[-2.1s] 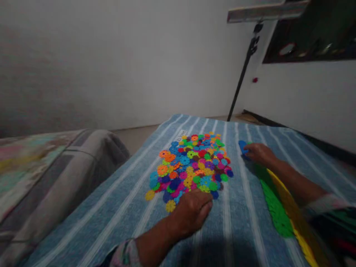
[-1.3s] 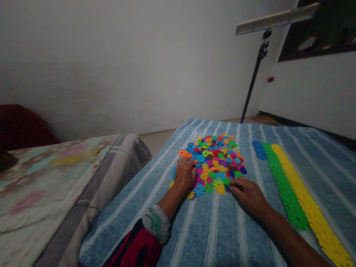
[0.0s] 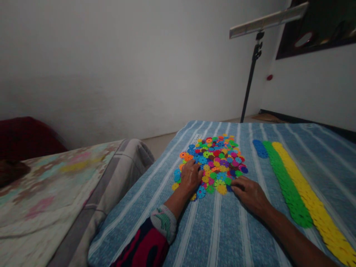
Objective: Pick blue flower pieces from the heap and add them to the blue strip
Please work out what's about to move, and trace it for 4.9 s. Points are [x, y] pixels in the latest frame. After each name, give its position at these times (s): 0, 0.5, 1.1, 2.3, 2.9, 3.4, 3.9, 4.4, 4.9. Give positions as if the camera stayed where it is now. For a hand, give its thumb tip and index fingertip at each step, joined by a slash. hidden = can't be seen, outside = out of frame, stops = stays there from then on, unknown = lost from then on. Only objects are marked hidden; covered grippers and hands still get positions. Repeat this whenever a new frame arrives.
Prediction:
left hand: [201, 171]/[200, 171] [199, 165]/[199, 169] [192, 158]/[195, 162] [199, 164]/[203, 163] [218, 181]/[218, 175] [201, 166]/[204, 167] [206, 169]/[206, 169] [208, 169]/[207, 169] [202, 165]/[203, 167]
right hand: [233, 187]/[230, 190] [233, 186]/[231, 191] [233, 186]/[230, 190] [230, 184]/[231, 182] stops

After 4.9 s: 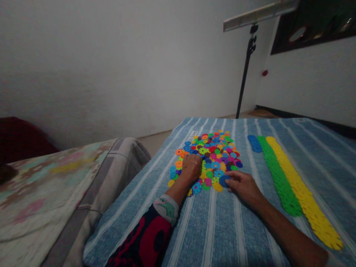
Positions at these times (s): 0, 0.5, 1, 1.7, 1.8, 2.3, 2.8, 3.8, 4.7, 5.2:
blue flower piece: [224, 181] [224, 178] [224, 172] [226, 168] [226, 168] [254, 144] [254, 146] [257, 149] stops
blue flower piece: hidden [213, 164] [222, 174] [223, 167] [223, 167] hidden hidden hidden hidden hidden
left hand: [198, 162]/[199, 164] [209, 162]/[208, 168] [218, 168]/[216, 175] [223, 170]/[226, 175] [223, 171]/[228, 174] [219, 176]/[223, 176] [218, 176]/[220, 180] [218, 175]/[220, 178] [218, 174]/[220, 173] [231, 166]/[234, 167]
right hand: [225, 181]/[223, 178] [224, 177]/[223, 176] [224, 174]/[222, 170] [224, 173]/[224, 170] [224, 173]/[223, 171] [258, 145]/[254, 144] [260, 147]/[255, 146] [265, 129]/[260, 130] [303, 164]/[298, 165] [303, 166]/[296, 166]

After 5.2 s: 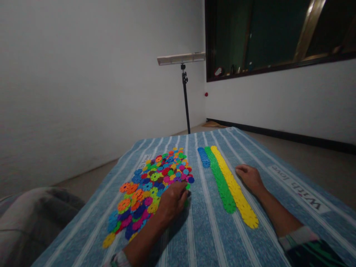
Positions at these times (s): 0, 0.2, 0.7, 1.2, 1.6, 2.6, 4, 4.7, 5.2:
left hand: [185, 191]/[189, 190] [199, 174]/[201, 171] [204, 167]/[202, 163] [205, 165]/[203, 161] [205, 165]/[203, 161] [189, 175]/[191, 175] [147, 194]/[150, 189] [165, 194]/[160, 186] [154, 192]/[157, 190]

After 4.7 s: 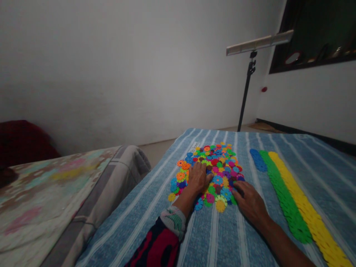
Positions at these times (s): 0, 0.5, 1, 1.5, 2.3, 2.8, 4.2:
left hand: [211, 176]/[207, 168] [203, 171]/[204, 170] [193, 164]/[190, 165] [196, 167]/[193, 166] [191, 162]/[187, 159] [193, 162]/[188, 158] [191, 154]/[188, 152]

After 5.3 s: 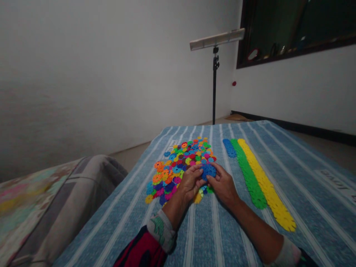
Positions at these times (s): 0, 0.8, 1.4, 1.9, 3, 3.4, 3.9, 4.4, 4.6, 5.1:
small bunch of blue flower pieces: [208, 172] [208, 173] [210, 171] [207, 171] [222, 176] [228, 154] stops
left hand: [206, 170]/[202, 166] [207, 172]/[203, 167] [208, 172]/[205, 164] [208, 173]/[209, 165] [213, 180]/[217, 176] [213, 181]/[217, 177] [213, 181]/[217, 179] [212, 181]/[217, 180] stops
right hand: [207, 177]/[208, 163] [211, 176]/[208, 166] [209, 175]/[208, 166] [212, 175]/[205, 165] [229, 177]/[224, 176] [234, 157]/[229, 155] [235, 155]/[227, 154] [236, 153]/[227, 151] [233, 154]/[226, 153] [232, 152]/[227, 152]

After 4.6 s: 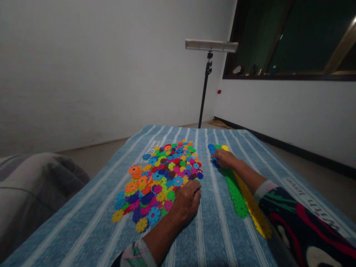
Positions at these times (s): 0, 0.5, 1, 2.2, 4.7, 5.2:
left hand: [198, 191]/[203, 191] [198, 191]/[202, 193] [198, 191]/[202, 194] [215, 170]/[216, 161] [151, 161]/[151, 160] [153, 164]/[151, 166]
right hand: [219, 161]/[211, 160] [217, 160]/[212, 160] [241, 161]/[235, 161] [251, 172]/[246, 172] [251, 178]/[250, 178] unknown

